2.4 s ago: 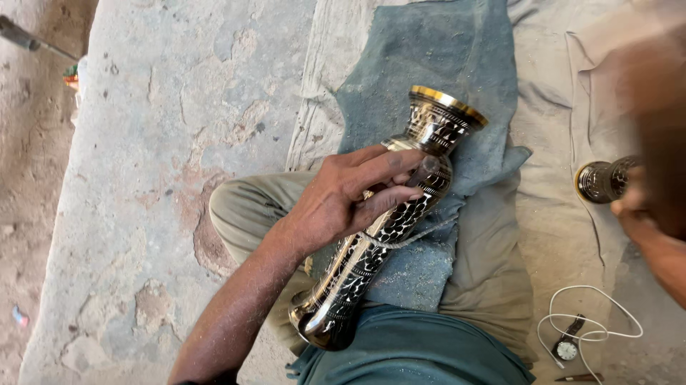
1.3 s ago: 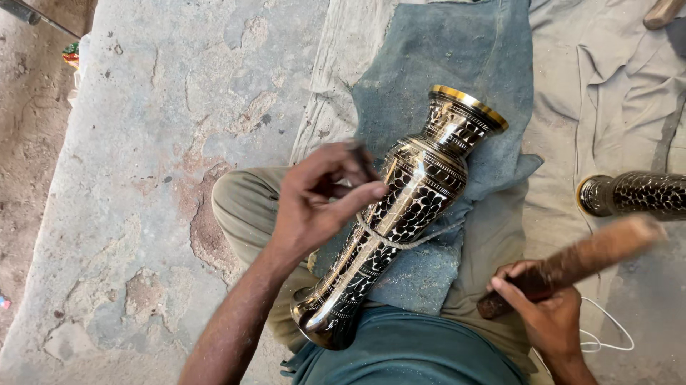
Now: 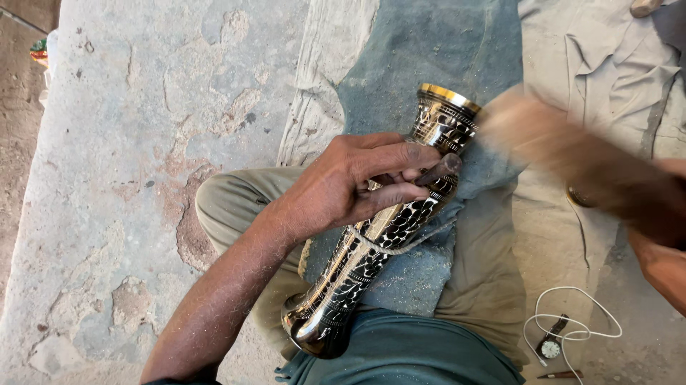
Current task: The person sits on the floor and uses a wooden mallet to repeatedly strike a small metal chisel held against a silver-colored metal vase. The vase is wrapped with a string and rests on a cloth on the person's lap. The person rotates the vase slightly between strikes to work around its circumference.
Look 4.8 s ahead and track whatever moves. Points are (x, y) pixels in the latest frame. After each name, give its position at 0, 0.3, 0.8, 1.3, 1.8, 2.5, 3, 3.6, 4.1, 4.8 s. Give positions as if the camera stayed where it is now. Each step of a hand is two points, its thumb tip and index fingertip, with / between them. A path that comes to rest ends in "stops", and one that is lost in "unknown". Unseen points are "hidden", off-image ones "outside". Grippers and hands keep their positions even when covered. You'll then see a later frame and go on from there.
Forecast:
wooden mallet stick: (590, 166) (644, 138) (619, 146) (588, 156) (577, 166) (674, 117) (583, 174) (602, 168) (621, 163) (564, 261)
small metal chisel: (439, 170) (439, 168) (438, 163) (435, 163) (435, 162) (434, 161) (439, 167) (437, 160) (411, 165) (377, 213)
left hand: (424, 198)/(442, 156) (424, 196)/(441, 153) (421, 193)/(440, 147) (422, 194)/(437, 150) (421, 194)/(436, 148) (424, 191)/(438, 148) (424, 192)/(442, 146) (423, 193)/(438, 147) (411, 186)/(417, 145) (393, 234)/(392, 211)
right hand: (626, 220)/(623, 212) (625, 216)/(612, 215) (634, 202)/(631, 193) (631, 202)/(630, 186) (624, 200)/(631, 181) (623, 204)/(633, 186) (621, 214)/(635, 198) (624, 211)/(640, 198) (609, 233)/(631, 220) (490, 272)/(503, 264)

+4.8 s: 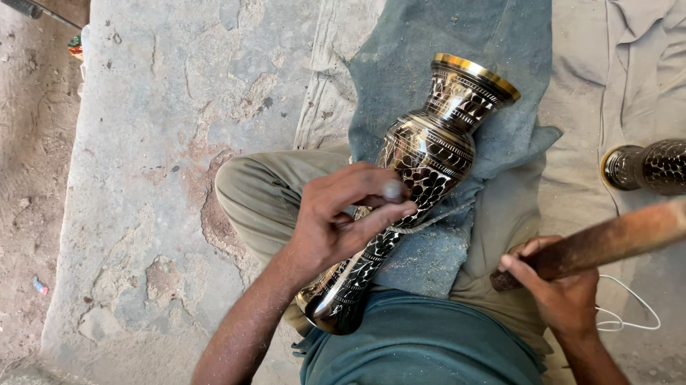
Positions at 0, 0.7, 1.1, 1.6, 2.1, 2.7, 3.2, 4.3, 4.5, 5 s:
wooden mallet stick: (595, 246) (667, 186) (588, 190) (609, 212) (580, 276) (628, 206) (616, 234) (599, 208) (605, 210) (590, 204)
small metal chisel: (390, 192) (446, 186) (450, 186) (460, 217) (263, 202) (426, 180) (453, 191) stops
engraved metal vase: (405, 198) (405, 196) (404, 197) (409, 194) (404, 190) (393, 201) (386, 201) stops
left hand: (406, 213)/(405, 190) (431, 210)/(448, 169) (435, 209)/(457, 169) (426, 220)/(452, 196) (274, 208)/(266, 191) (423, 208)/(430, 174) (431, 208)/(453, 173) (436, 204)/(460, 170) stops
right hand: (512, 257)/(526, 249) (621, 244)/(641, 231) (627, 248)/(646, 236) (609, 258)/(634, 249) (525, 271)/(549, 272) (540, 278)/(562, 250) (547, 279)/(572, 257) (558, 262)/(576, 249) (559, 261)/(576, 248) (568, 254)/(580, 242)

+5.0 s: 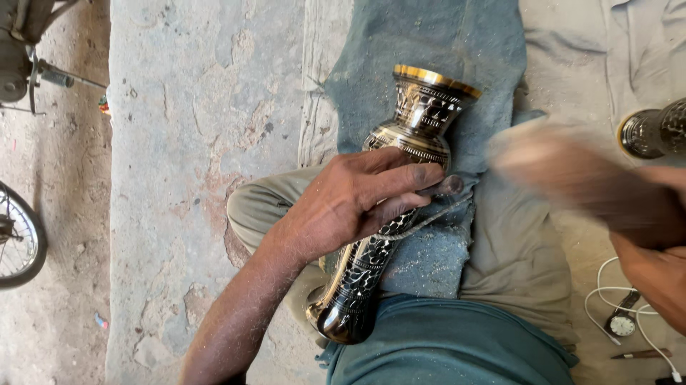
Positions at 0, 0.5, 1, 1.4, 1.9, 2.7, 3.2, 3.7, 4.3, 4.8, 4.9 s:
wooden mallet stick: (590, 184) (609, 169) (641, 273) (675, 108) outside (685, 211) (446, 240) stops
small metal chisel: (442, 187) (386, 175) (408, 166) (424, 174) (431, 178) (435, 173) (327, 194) (374, 208) (375, 208) (342, 205) (328, 193)
engraved metal vase: (389, 206) (394, 201) (404, 201) (406, 202) (405, 203) (403, 204) (391, 191) stops
left hand: (428, 206)/(446, 169) (403, 199)/(402, 160) (410, 201)/(410, 161) (415, 204)/(421, 162) (419, 205)/(431, 165) (421, 200)/(436, 160) (332, 208)/(323, 177) (372, 219)/(368, 189) (374, 217)/(373, 187) (356, 216)/(343, 185) (353, 203)/(332, 173)
right hand: (595, 234)/(606, 221) (587, 225)/(597, 209) (662, 239)/outside outside outside outside (522, 253)/(541, 228) (395, 291)/(401, 263) (412, 281)/(420, 254) (489, 233)/(490, 218) (516, 229)/(519, 189)

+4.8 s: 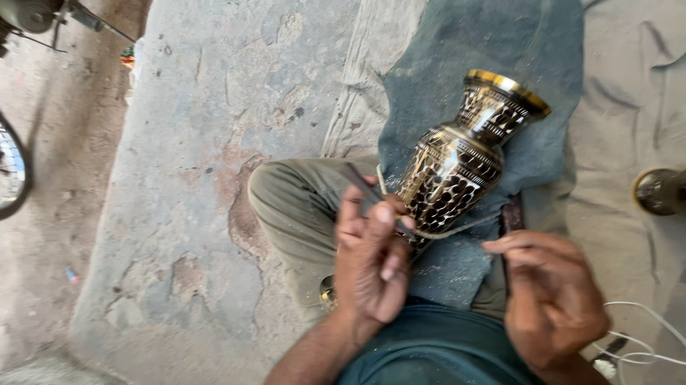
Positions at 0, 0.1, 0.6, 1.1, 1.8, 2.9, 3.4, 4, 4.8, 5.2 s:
wooden mallet stick: (512, 230) (512, 230) (616, 240) outside (678, 176) (662, 164) outside outside outside outside
small metal chisel: (375, 199) (364, 184) (452, 154) (469, 163) (473, 167) (469, 166) (473, 163) (473, 166) (481, 161) (481, 170)
engraved metal vase: (437, 195) (437, 195) (429, 206) (431, 205) stops
left hand: (389, 212)/(378, 180) (389, 199)/(370, 166) (449, 188)/(451, 141) (460, 195)/(469, 151) (464, 197)/(475, 150) (461, 197)/(473, 149) (463, 198)/(473, 150) (465, 197)/(475, 148) (469, 194)/(479, 151) (465, 200)/(480, 154)
right hand: (511, 254)/(518, 239) (532, 256)/(545, 218) (629, 301)/(627, 237) outside outside outside outside outside outside outside

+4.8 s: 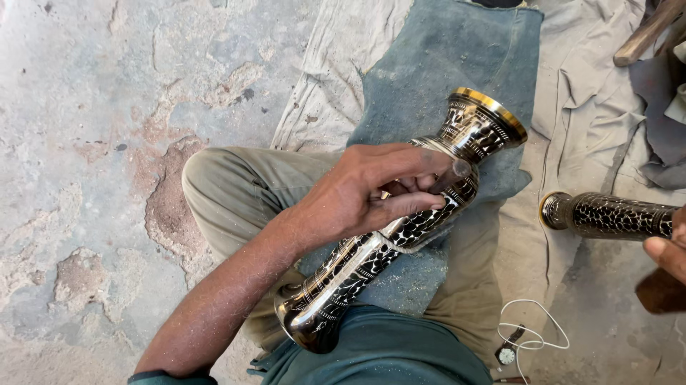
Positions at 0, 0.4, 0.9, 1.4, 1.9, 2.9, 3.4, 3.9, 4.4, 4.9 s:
wooden mallet stick: (662, 291) (645, 149) (572, 206) (582, 206) (643, 288) (588, 186) (597, 323) (595, 262) (593, 238) (596, 258)
small metal chisel: (449, 176) (448, 185) (453, 188) (456, 189) (458, 187) (453, 183) (359, 136) (441, 166) (436, 163) (339, 118)
left hand: (434, 207)/(449, 167) (430, 213)/(449, 170) (434, 214)/(458, 175) (437, 211)/(463, 173) (440, 210)/(468, 173) (434, 207)/(461, 166) (378, 174)/(374, 140) (427, 199)/(440, 160) (425, 200)/(439, 160) (379, 155)/(370, 124)
right hand: (618, 250)/(626, 248) (601, 253)/(606, 252) (602, 252)/(605, 253) (604, 260)/(605, 263) (608, 258)/(608, 264) (611, 246)/(606, 257) (510, 292)/(551, 282) (554, 260)/(577, 243) (587, 222)/(591, 213) (543, 256)/(560, 245)

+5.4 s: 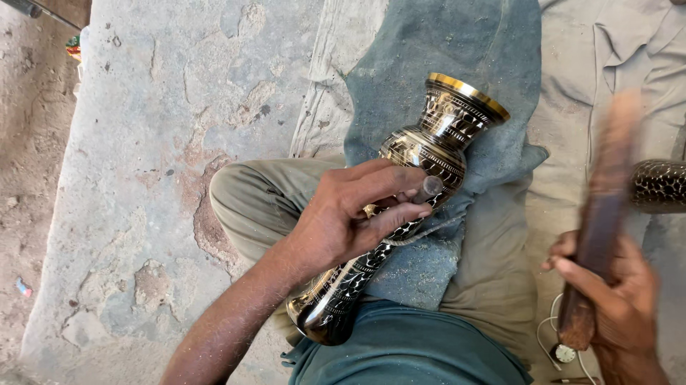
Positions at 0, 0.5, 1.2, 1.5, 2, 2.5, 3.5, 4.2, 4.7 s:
wooden mallet stick: (602, 219) (637, 163) (531, 192) (630, 229) (513, 185) (549, 239) (676, 221) (593, 253) (675, 233)
small metal chisel: (424, 190) (439, 184) (430, 185) (428, 181) (423, 189) (361, 180) (446, 201) (441, 207) (450, 202)
left hand: (419, 217)/(423, 186) (427, 207)/(440, 171) (420, 209)/(431, 172) (421, 209)/(430, 171) (428, 207)/(437, 178) (378, 211)/(370, 183) (427, 222)/(448, 184) (432, 222)/(457, 188) (432, 224)/(456, 187)
right hand: (558, 266)/(575, 235) (589, 251)/(595, 247) (584, 232)/(602, 219) (576, 221)/(602, 209) (565, 223)/(568, 193) (513, 269)/(526, 241) (673, 281)/(650, 272) (680, 302)/(636, 286) (673, 299)/(638, 283)

